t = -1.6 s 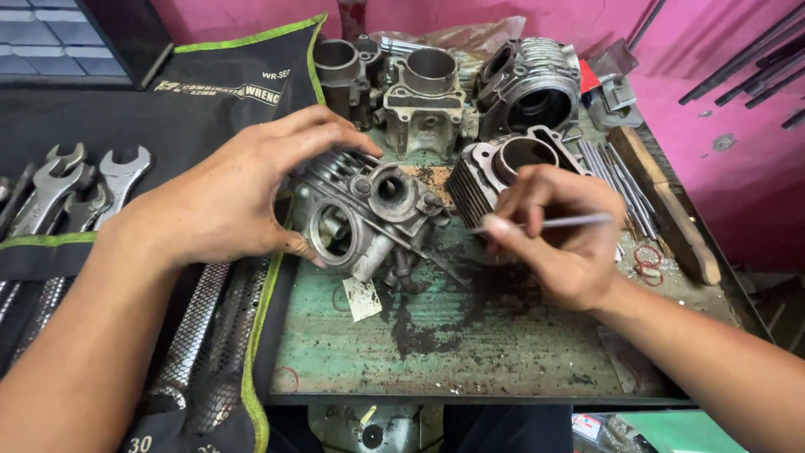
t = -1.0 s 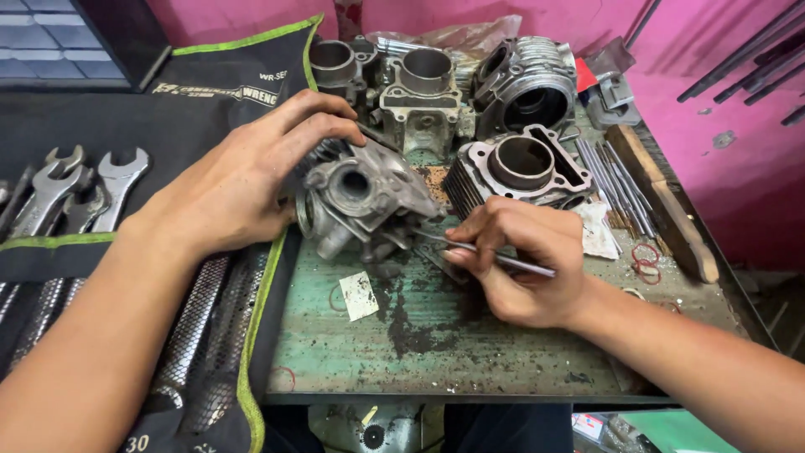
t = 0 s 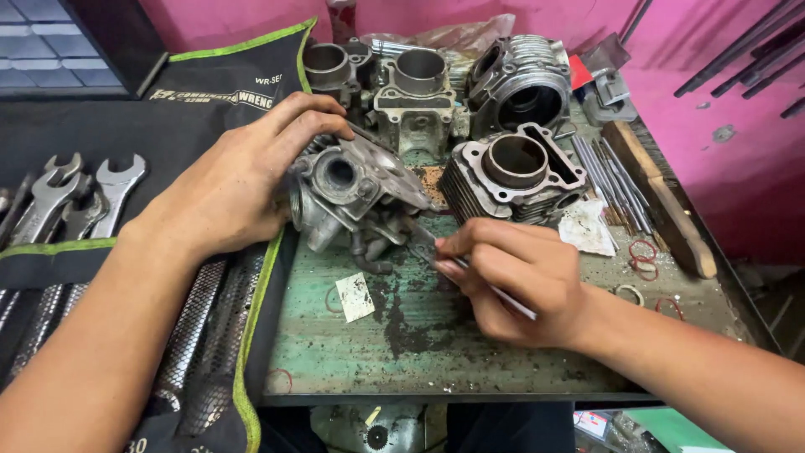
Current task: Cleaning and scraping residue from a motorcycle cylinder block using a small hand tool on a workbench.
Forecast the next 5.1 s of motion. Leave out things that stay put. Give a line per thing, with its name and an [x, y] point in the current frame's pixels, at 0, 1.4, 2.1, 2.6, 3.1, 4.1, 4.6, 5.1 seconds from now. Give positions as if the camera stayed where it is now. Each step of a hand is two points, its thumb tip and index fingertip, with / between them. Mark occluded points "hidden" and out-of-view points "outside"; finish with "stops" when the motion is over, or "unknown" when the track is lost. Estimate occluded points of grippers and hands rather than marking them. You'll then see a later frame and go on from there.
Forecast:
small thin-handled brush: [473, 272] [481, 251] [487, 246] [469, 255] [471, 269] [449, 279] stops
left hand: [287, 206]/[350, 133] [271, 205]/[349, 132] [278, 204]/[347, 130] [270, 202]/[346, 131] [273, 199]/[347, 129] [272, 202]/[348, 126] [275, 204]/[347, 128] [271, 198]/[346, 128]
right hand: [442, 259]/[488, 279] [450, 251]/[485, 271] [459, 237]/[488, 257] [469, 267]/[483, 273] [467, 294]/[493, 286] [466, 321]/[467, 294] [439, 290]/[460, 286] [462, 304]/[463, 292]

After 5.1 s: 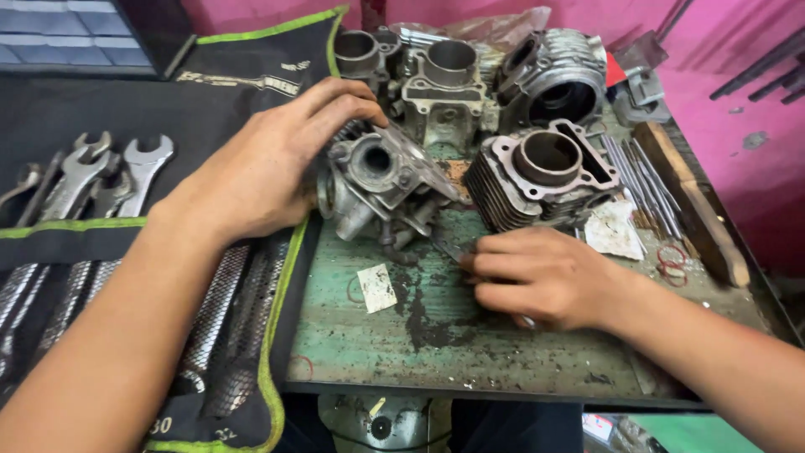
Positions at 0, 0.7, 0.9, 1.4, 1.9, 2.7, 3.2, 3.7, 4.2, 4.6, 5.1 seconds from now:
grey finned cylinder head: [384, 185] [385, 186] [383, 187] [390, 203] [393, 202] [397, 204] stops
small thin-handled brush: [478, 279] [508, 280] [501, 271] [566, 232] [539, 193] [517, 191] [517, 197] [537, 199] [564, 216] [502, 257] [491, 252]
left hand: [301, 186]/[382, 119] [297, 188]/[383, 120] [309, 189]/[381, 121] [330, 155]/[395, 156] [335, 156]/[398, 156] [342, 148]/[403, 164] [339, 147]/[406, 170] [343, 149]/[405, 167] [336, 148]/[405, 168] [357, 163]/[408, 179] [348, 148]/[405, 174]
right hand: [491, 304]/[490, 292] [510, 307]/[528, 300] [513, 309]/[513, 284] [537, 225]/[558, 254] [516, 194]/[550, 192] [508, 185]/[526, 176] [510, 189]/[527, 180] [522, 198]/[544, 199] [544, 220]/[568, 228] [505, 262]/[475, 240] [525, 251]/[496, 226]

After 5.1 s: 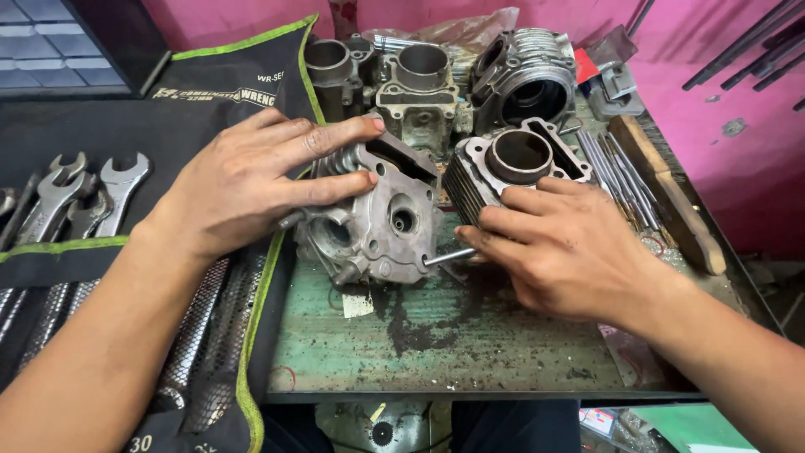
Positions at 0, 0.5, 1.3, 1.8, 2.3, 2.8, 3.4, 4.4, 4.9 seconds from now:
grey finned cylinder head: [371, 213] [370, 210] [370, 211] [372, 207] [369, 210] [368, 211] [368, 211] [368, 197] [364, 192]
small thin-handled brush: [465, 253] [444, 250] [444, 247] [440, 248] [454, 234] [492, 186] [507, 173] [493, 182] [469, 229]
left hand: [313, 158]/[371, 181] [314, 162]/[371, 176] [310, 160]/[373, 177] [307, 154]/[377, 170] [301, 155]/[376, 171] [304, 154]/[374, 175] [305, 155]/[373, 175] [306, 259]/[380, 149] [399, 249]/[381, 155]
right hand: [498, 249]/[468, 226] [464, 231]/[473, 243] [486, 219]/[484, 226] [481, 249]/[486, 246] [519, 216]/[480, 220] [479, 187]/[480, 194] [495, 178]/[491, 186] [472, 179]/[475, 187] [451, 224]/[463, 228]

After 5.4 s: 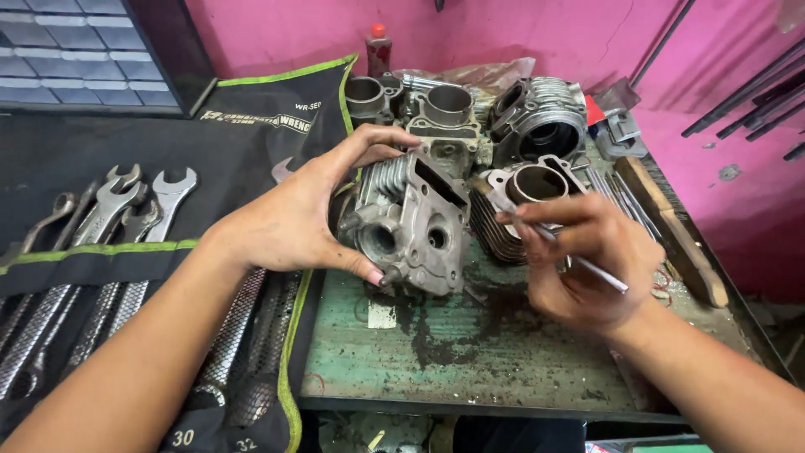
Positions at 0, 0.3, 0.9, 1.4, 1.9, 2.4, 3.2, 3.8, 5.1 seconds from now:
small thin-handled brush: [551, 237] [530, 264] [504, 206] [508, 200] [524, 186] [502, 220] [531, 183] [517, 153] [501, 174]
left hand: [388, 286]/[416, 145] [390, 289]/[426, 147] [384, 287]/[404, 109] [382, 282]/[416, 126] [399, 267]/[415, 116] [419, 300]/[438, 148] [427, 309]/[441, 156] [410, 307]/[432, 152] [384, 286]/[407, 145]
right hand: [521, 224]/[550, 251] [506, 269]/[533, 285] [500, 213]/[488, 197] [537, 202]/[500, 190] [533, 183]/[513, 182] [552, 206]/[504, 208] [550, 173]/[549, 171] [538, 149]/[564, 191] [514, 170]/[517, 200]

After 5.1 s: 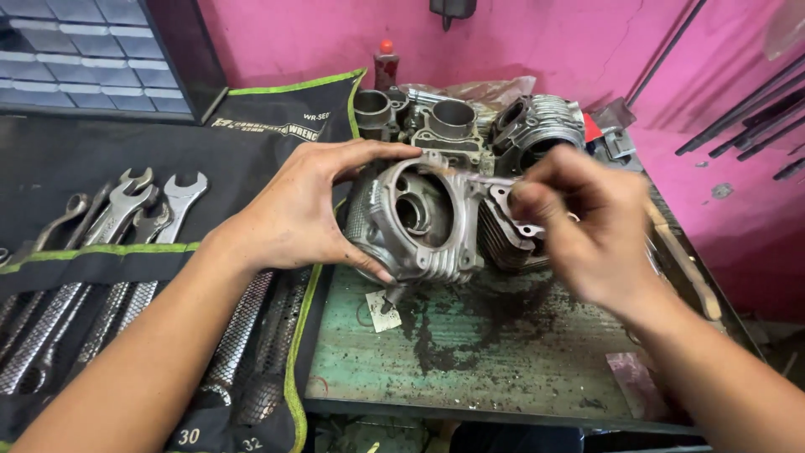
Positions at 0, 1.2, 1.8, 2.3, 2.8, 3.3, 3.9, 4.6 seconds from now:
grey finned cylinder head: [413, 220] [417, 254] [421, 249] [398, 242] [416, 214] [422, 215] [413, 216] [408, 208]
small thin-handled brush: [506, 184] [483, 274] [455, 300] [458, 248] [477, 211] [474, 217] [482, 239] [483, 194]
left hand: [392, 289]/[417, 154] [409, 287]/[442, 202] [389, 195]/[434, 194] [391, 172]/[423, 183] [398, 294]/[440, 155] [403, 297]/[441, 176] [383, 291]/[423, 153] [380, 296]/[410, 145]
right hand: [519, 180]/[521, 208] [455, 280]/[491, 291] [424, 304]/[452, 310] [415, 252]/[458, 263] [446, 208]/[486, 219] [444, 212]/[479, 229] [460, 241]/[488, 254] [466, 202]/[489, 211]

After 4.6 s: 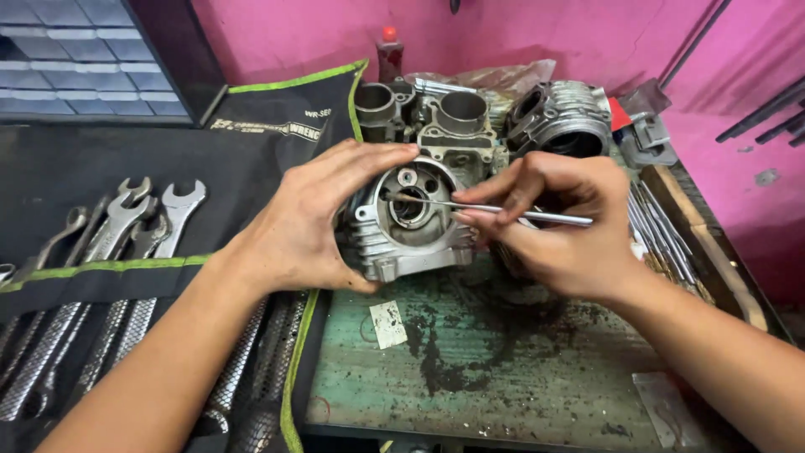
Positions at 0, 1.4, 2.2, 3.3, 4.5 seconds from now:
grey finned cylinder head: [409, 220] [408, 221] [422, 227] [424, 207] [415, 203]
small thin-handled brush: [491, 209] [510, 219] [504, 246] [494, 294] [497, 311]
left hand: [382, 312]/[408, 153] [383, 312]/[408, 151] [427, 299]/[419, 147] [438, 297]/[404, 133] [438, 287]/[398, 130]
right hand: [471, 218]/[497, 228] [463, 245]/[501, 243] [459, 267]/[526, 266] [439, 295]/[498, 332] [442, 278]/[493, 309]

